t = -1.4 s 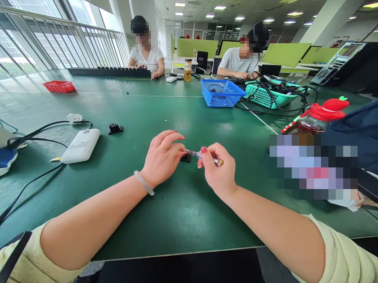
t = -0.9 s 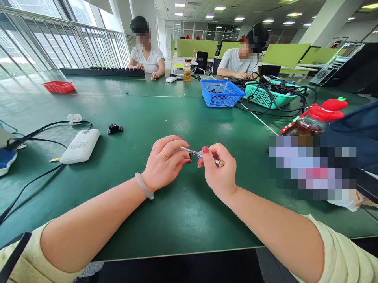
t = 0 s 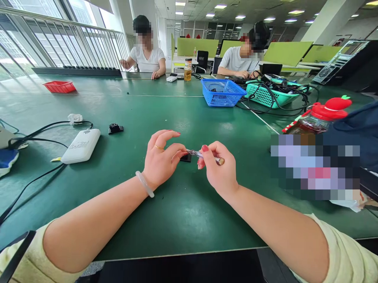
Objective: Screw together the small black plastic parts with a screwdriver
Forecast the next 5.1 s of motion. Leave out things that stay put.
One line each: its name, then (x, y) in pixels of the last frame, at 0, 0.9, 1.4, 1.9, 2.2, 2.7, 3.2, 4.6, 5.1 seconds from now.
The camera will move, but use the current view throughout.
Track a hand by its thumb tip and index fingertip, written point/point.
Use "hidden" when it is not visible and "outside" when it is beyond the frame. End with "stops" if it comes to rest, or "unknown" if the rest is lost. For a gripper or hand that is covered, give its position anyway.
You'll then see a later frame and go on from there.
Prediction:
clear-handled screwdriver: (204, 156) (199, 154) (198, 154) (198, 154) (197, 154) (197, 152) (198, 153) (200, 153) (200, 151)
right hand: (201, 145)/(204, 159) (201, 142)/(202, 158) (207, 137)/(199, 153) (209, 134)/(199, 151) (210, 134)/(200, 152) (211, 134)/(201, 150) (209, 136)/(202, 152) (208, 139)/(202, 154) (210, 137)/(204, 152)

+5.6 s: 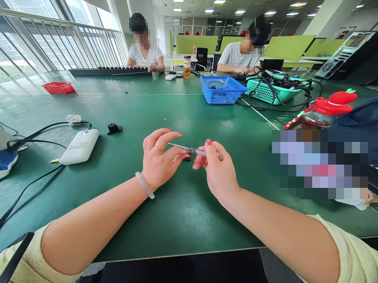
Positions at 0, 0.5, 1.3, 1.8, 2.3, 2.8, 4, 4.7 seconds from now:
clear-handled screwdriver: (197, 151) (198, 151) (200, 155) (212, 138) (203, 138) (196, 141) hidden (206, 134)
tiny pale scrap: hidden hidden hidden (206, 166) (185, 147) (189, 151) hidden hidden
left hand: (186, 149)/(184, 154) (185, 148)/(185, 152) (186, 154)/(190, 159) (195, 165)/(199, 172) (178, 144)/(182, 149) (183, 147)/(185, 153) (177, 142)/(179, 145) (184, 157)/(181, 145)
right hand: (207, 136)/(201, 153) (207, 137)/(202, 153) (202, 144)/(199, 157) (221, 126)/(212, 139) (199, 137)/(200, 141) (189, 149)/(188, 151) (254, 87)/(250, 88) (204, 125)/(204, 133)

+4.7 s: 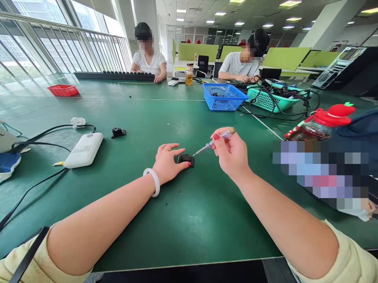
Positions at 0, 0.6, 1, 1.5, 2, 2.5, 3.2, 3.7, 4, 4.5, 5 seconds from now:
clear-handled screwdriver: (213, 142) (209, 149) (213, 149) (215, 147) (214, 147) (210, 149) (215, 148) (213, 153) (215, 150) stops
left hand: (189, 163)/(186, 151) (186, 162)/(185, 155) (187, 162)/(185, 156) (186, 161)/(185, 155) (186, 161)/(185, 155) (186, 161)/(187, 155) (190, 163)/(190, 156) stops
right hand: (213, 134)/(211, 141) (205, 141)/(212, 150) (213, 138)/(221, 148) (218, 139)/(223, 146) (217, 138)/(222, 145) (216, 137)/(218, 145) (218, 138)/(220, 145) (213, 144)/(215, 153) (216, 141)/(219, 147) stops

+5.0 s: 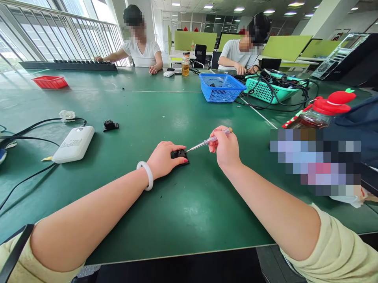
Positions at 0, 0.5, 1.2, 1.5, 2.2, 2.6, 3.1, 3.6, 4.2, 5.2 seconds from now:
clear-handled screwdriver: (210, 140) (208, 141) (208, 142) (208, 141) (209, 140) (209, 141) (210, 140) (207, 139) (204, 143) (201, 142)
left hand: (187, 159)/(186, 149) (184, 158)/(186, 147) (182, 156)/(187, 145) (181, 156)/(187, 145) (179, 155)/(188, 142) (179, 155)/(184, 138) (178, 153)/(183, 137) (180, 156)/(183, 138) (182, 160)/(184, 141) (182, 158)/(184, 141)
right hand: (213, 132)/(214, 138) (212, 133)/(212, 137) (210, 132)/(211, 141) (210, 131)/(211, 141) (212, 130)/(213, 138) (212, 133)/(213, 139) (212, 132)/(215, 138) (208, 129)/(209, 138) (203, 135)/(205, 143) (200, 138)/(200, 126)

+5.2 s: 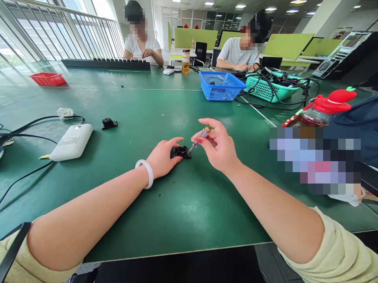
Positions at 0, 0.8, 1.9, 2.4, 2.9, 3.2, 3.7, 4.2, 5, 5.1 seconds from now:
clear-handled screwdriver: (199, 139) (198, 139) (203, 139) (207, 138) (208, 138) (208, 138) (207, 139) stops
small black plastic assembly: (181, 153) (181, 153) (182, 152) (149, 138) (111, 132) stops
left hand: (179, 156)/(182, 139) (181, 158)/(184, 140) (173, 150)/(175, 141) (152, 140)/(152, 137) (118, 138)/(104, 128) (110, 140)/(105, 132) (100, 125)/(106, 117) (101, 123)/(103, 112) (108, 123)/(111, 122) (109, 123)/(112, 123)
right hand: (197, 136)/(197, 124) (196, 137)/(196, 129) (202, 133)/(203, 131) (209, 128)/(211, 126) (209, 129)/(210, 126) stops

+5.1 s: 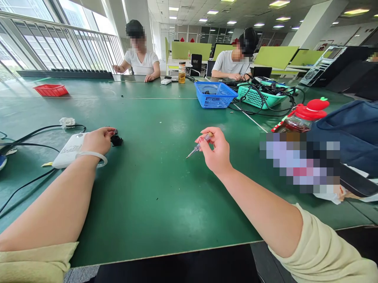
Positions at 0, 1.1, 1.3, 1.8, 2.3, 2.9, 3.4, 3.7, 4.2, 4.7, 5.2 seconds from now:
clear-handled screwdriver: (200, 146) (200, 146) (200, 145) (199, 146) (199, 146) (198, 147) (199, 146) (199, 146) (202, 149) (208, 152) (198, 157)
small black plastic assembly: (117, 141) (117, 141) (117, 141) (117, 141) (117, 141) (117, 138) (117, 138) (117, 139) (147, 140) (177, 160) (178, 161)
right hand: (200, 137)/(201, 134) (200, 138)/(201, 134) (200, 138)/(201, 133) (199, 139)/(200, 134) (199, 138)/(200, 134) (198, 139)/(199, 135) (199, 139)/(199, 134) (199, 139)/(200, 134) (199, 137)/(201, 133) (194, 139)/(207, 150) (188, 151)/(197, 163)

